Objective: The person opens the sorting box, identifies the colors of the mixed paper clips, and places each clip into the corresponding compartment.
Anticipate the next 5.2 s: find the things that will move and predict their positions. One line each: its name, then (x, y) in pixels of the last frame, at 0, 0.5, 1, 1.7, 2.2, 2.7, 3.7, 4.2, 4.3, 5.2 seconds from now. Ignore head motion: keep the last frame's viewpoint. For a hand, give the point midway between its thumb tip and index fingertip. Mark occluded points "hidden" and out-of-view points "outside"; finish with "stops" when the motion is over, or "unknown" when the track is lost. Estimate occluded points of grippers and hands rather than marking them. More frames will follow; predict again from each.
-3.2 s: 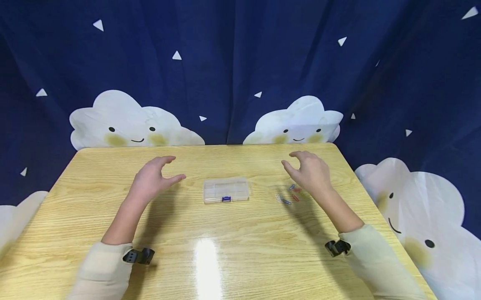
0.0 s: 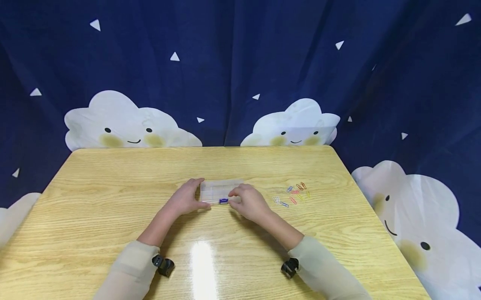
right hand: (231, 199) (226, 200) (226, 201) (226, 199) (226, 199) (226, 203) (225, 206) (236, 198) (238, 197) (239, 189)

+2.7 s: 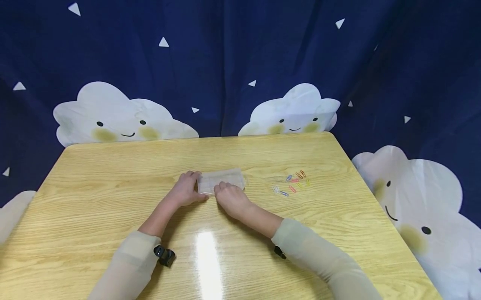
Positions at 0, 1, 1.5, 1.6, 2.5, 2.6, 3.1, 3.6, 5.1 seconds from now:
right hand: (224, 195) (224, 199) (235, 190) (236, 189) (237, 181) (237, 182) (236, 176) (237, 168) (235, 151)

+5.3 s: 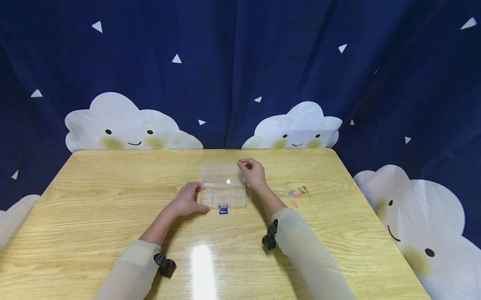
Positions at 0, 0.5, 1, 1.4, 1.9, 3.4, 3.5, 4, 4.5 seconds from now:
right hand: (240, 162) (242, 163) (254, 164) (273, 165) (293, 171) (309, 190) stops

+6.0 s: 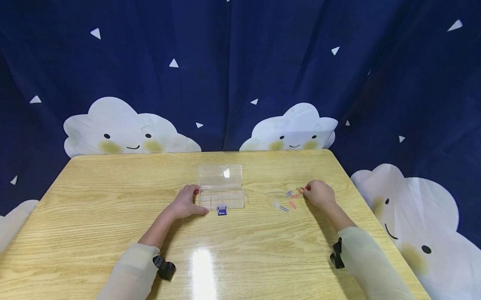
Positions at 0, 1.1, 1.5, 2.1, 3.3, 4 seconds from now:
red paper clip: (302, 188) (299, 184) (295, 184) (287, 185) (273, 188) (264, 189)
right hand: (307, 192) (303, 187) (298, 187) (292, 189) (277, 190) (268, 192)

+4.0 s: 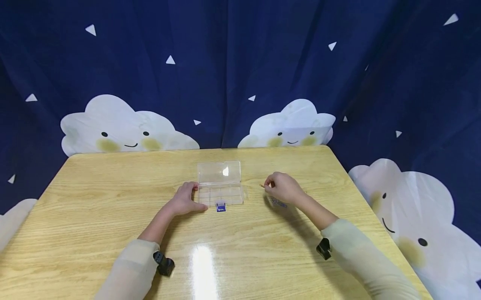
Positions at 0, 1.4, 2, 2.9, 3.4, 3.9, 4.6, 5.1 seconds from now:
red paper clip: (262, 186) (233, 191) (220, 193) (206, 195) (204, 199) stops
right hand: (267, 188) (238, 192) (226, 194) (211, 196) (208, 196) (214, 193) (229, 187) (239, 185)

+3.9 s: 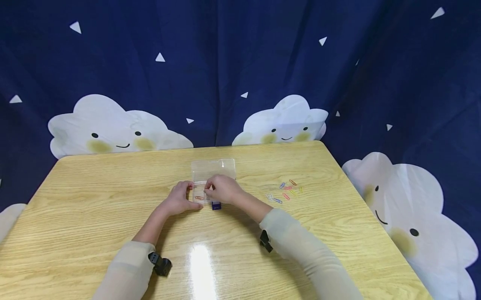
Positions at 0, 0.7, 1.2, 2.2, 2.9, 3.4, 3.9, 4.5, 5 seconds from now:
right hand: (208, 191) (223, 186) (234, 183) (261, 178) (279, 177) (291, 179) (296, 183) stops

